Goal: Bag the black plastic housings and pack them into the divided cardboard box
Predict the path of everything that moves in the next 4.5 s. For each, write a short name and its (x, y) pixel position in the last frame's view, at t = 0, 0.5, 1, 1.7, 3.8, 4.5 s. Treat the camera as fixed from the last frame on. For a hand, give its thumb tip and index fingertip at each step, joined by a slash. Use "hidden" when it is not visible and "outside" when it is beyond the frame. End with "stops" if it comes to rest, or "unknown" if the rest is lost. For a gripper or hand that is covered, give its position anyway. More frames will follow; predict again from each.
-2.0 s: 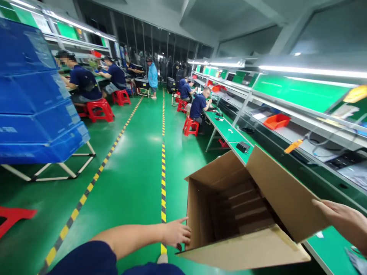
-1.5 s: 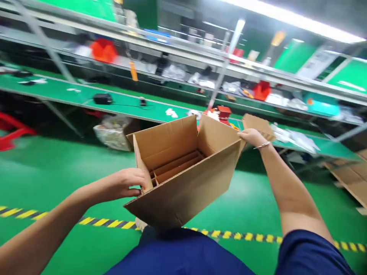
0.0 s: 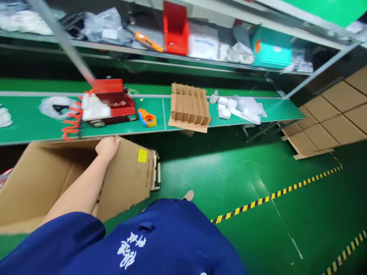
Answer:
plain white label: hidden hidden hidden hidden (225, 121) (234, 90)
strip of printed labels: (224, 108) (224, 108) (224, 108) (224, 108) (221, 115) (232, 99)
folded strip of white labels: (245, 115) (245, 115) (245, 115) (246, 111) (236, 108) (236, 108)

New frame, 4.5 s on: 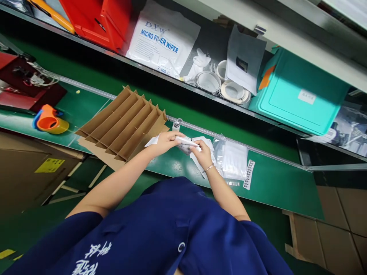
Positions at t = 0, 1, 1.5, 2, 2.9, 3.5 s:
divided cardboard box: (33, 176) (33, 176) (33, 176) (33, 176) outside outside
white label with bold print: hidden (235, 126) (196, 146) (122, 186) (51, 175) (1, 152)
plain white label: (152, 141) (179, 153) (191, 158) (84, 235) outside hidden
right hand: (190, 147)/(193, 147) (246, 130)/(236, 127) (204, 144)/(192, 148) (130, 186)/(128, 178) (49, 179)/(66, 179) (2, 153)/(15, 156)

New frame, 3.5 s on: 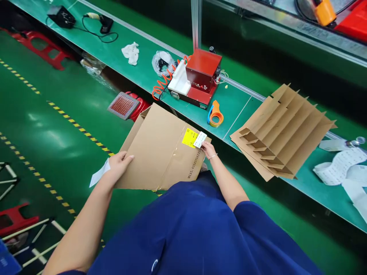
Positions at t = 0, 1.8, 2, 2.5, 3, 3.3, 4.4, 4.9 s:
white label with bold print: (200, 140) (191, 138) (191, 138) (191, 138) (191, 137) (194, 133) stops
plain white label: (99, 173) (98, 167) (97, 167) (97, 167) (98, 167) (97, 168) (164, 158) (173, 139)
left hand: (132, 155)/(129, 158) (127, 152)/(123, 155) (127, 152)/(123, 155) (127, 152)/(123, 155) (127, 151)/(124, 154) (126, 150)/(124, 147) (174, 148)/(170, 152) (169, 140)/(167, 144)
right hand: (200, 140)/(202, 143) (193, 140)/(194, 143) (193, 141)/(194, 143) (192, 140)/(193, 143) (191, 127)/(193, 135) (189, 141)/(189, 151) (176, 148)/(174, 149) (184, 134)/(179, 128)

